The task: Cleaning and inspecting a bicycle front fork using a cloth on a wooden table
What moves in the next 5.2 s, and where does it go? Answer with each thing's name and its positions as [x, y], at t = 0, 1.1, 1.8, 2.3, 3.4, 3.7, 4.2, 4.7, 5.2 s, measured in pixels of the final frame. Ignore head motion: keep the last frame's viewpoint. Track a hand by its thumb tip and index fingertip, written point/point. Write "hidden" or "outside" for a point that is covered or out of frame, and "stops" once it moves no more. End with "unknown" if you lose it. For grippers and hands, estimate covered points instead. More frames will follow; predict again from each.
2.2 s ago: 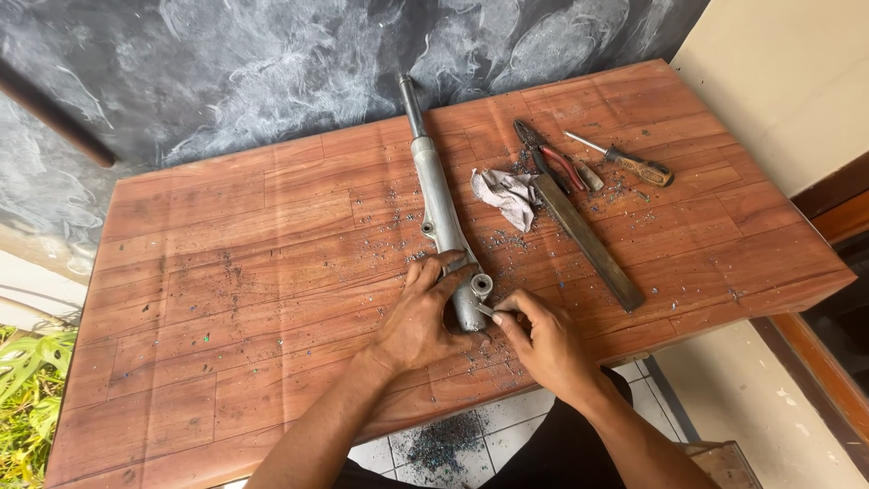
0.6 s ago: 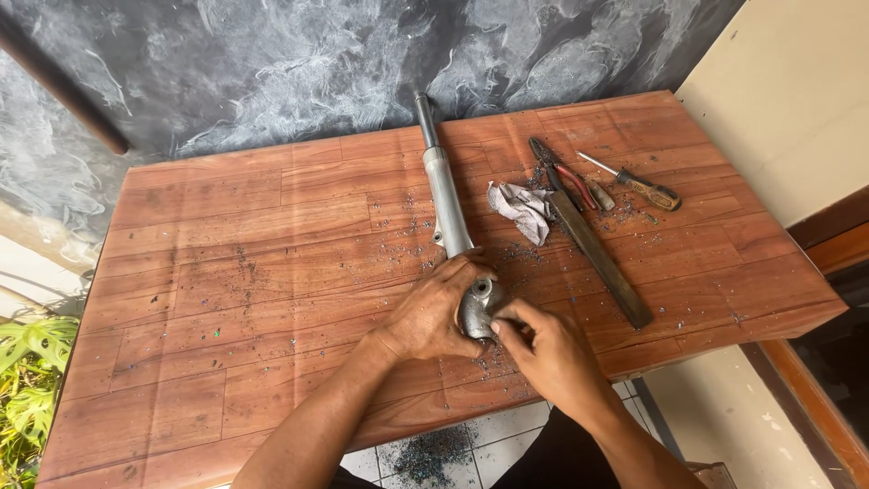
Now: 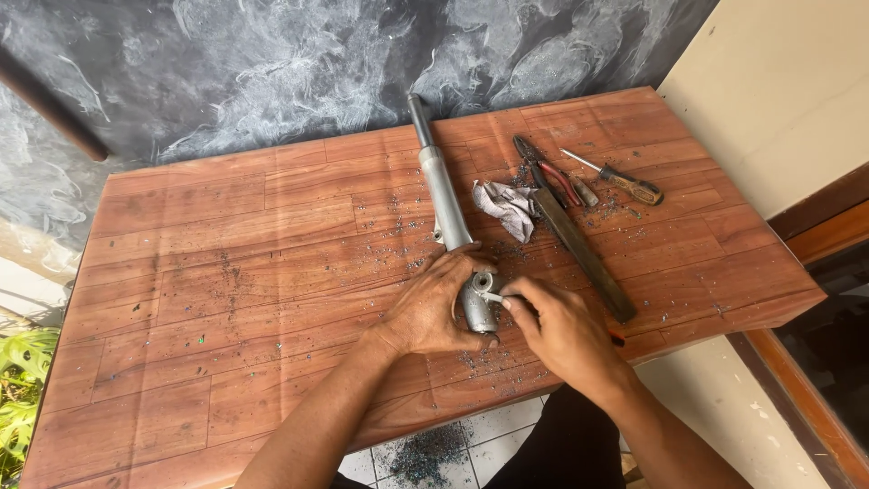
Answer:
silver fork leg: [448, 212] [456, 204] [464, 203] stops
orange and black utility knife: [527, 306] [536, 272] [566, 298] [558, 310] [560, 297] [562, 304] [561, 302] [563, 308] [575, 296]
left hand: [493, 346]/[487, 273] [508, 321]/[492, 263] [524, 336]/[521, 261] [530, 326]/[526, 258] [526, 325]/[524, 260] [528, 326]/[525, 259] [518, 325]/[524, 259] [516, 326]/[521, 264] [524, 327]/[524, 260]
right hand: [515, 304]/[504, 300] [516, 277]/[514, 270] [537, 295]/[533, 286] [543, 304]/[539, 307] [544, 296]/[537, 293] [541, 302]/[533, 301] [540, 302]/[533, 300] [546, 312]/[541, 313] [549, 291]/[542, 282]

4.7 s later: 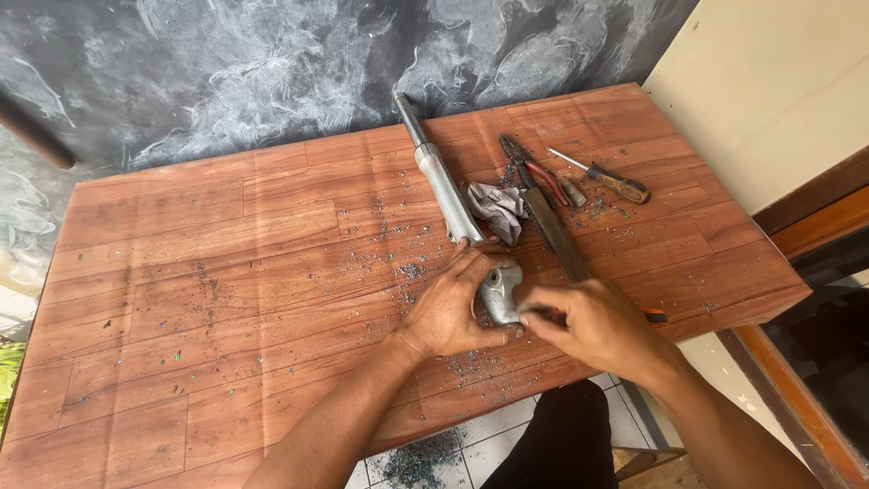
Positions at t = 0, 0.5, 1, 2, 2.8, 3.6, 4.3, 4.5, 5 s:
orange and black utility knife: [553, 314] [565, 302] [565, 304] [550, 295] [546, 299] [544, 286] [542, 299] [547, 303] [543, 306]
right hand: [536, 318]/[530, 320] [538, 297]/[530, 288] [534, 300]/[532, 294] [522, 289]/[519, 287] [520, 296]/[514, 295] [521, 287]/[514, 284] [518, 304]/[514, 304] stops

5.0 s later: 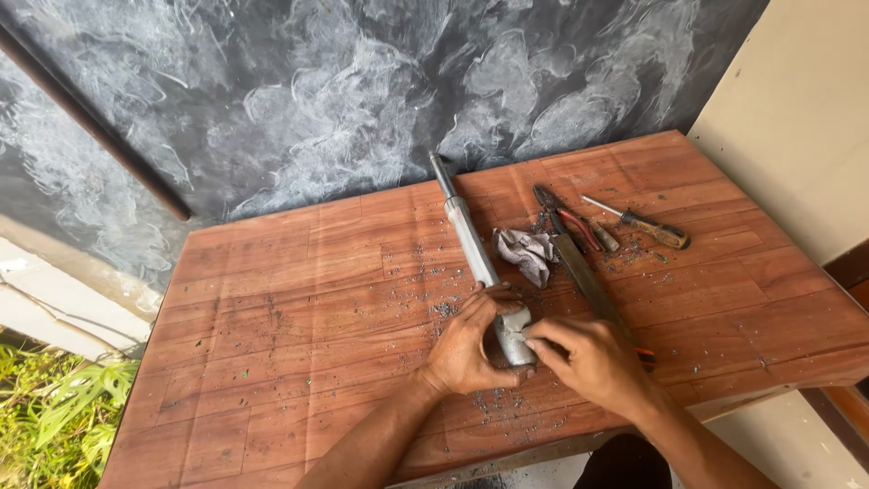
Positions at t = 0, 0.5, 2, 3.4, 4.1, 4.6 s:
orange and black utility knife: [558, 346] [555, 340] [565, 353] [568, 352] [577, 363] [573, 358]
right hand: [537, 347]/[533, 340] [537, 342]/[528, 337] [544, 358]/[529, 353] [548, 354]/[542, 353] [553, 370]/[542, 357] [547, 360]/[538, 347]

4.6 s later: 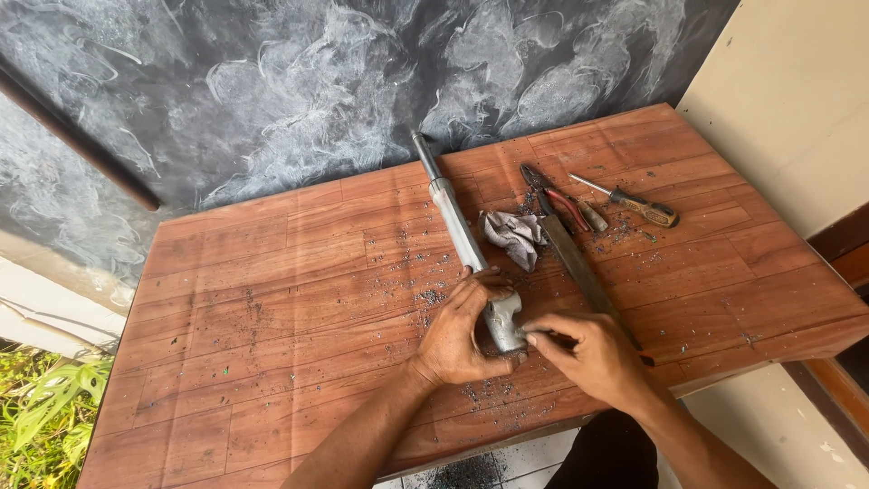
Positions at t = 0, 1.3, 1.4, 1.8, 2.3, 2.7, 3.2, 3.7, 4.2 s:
orange and black utility knife: [562, 340] [561, 345] [563, 350] [560, 345] [559, 340] [563, 340] [579, 288] hidden hidden
left hand: [507, 359]/[511, 300] [508, 359]/[511, 301] [510, 360]/[511, 300] [510, 360]/[510, 299] [510, 360]/[510, 290] [512, 359]/[507, 288] [525, 360]/[515, 286] [513, 354]/[506, 265] [464, 251]/[479, 229]
right hand: [536, 342]/[527, 330] [538, 349]/[525, 333] [540, 354]/[531, 341] [538, 348]/[526, 332] [532, 348]/[523, 338] [537, 351]/[527, 340] [563, 297]/[549, 289] [499, 324]/[523, 285] [522, 310]/[534, 273]

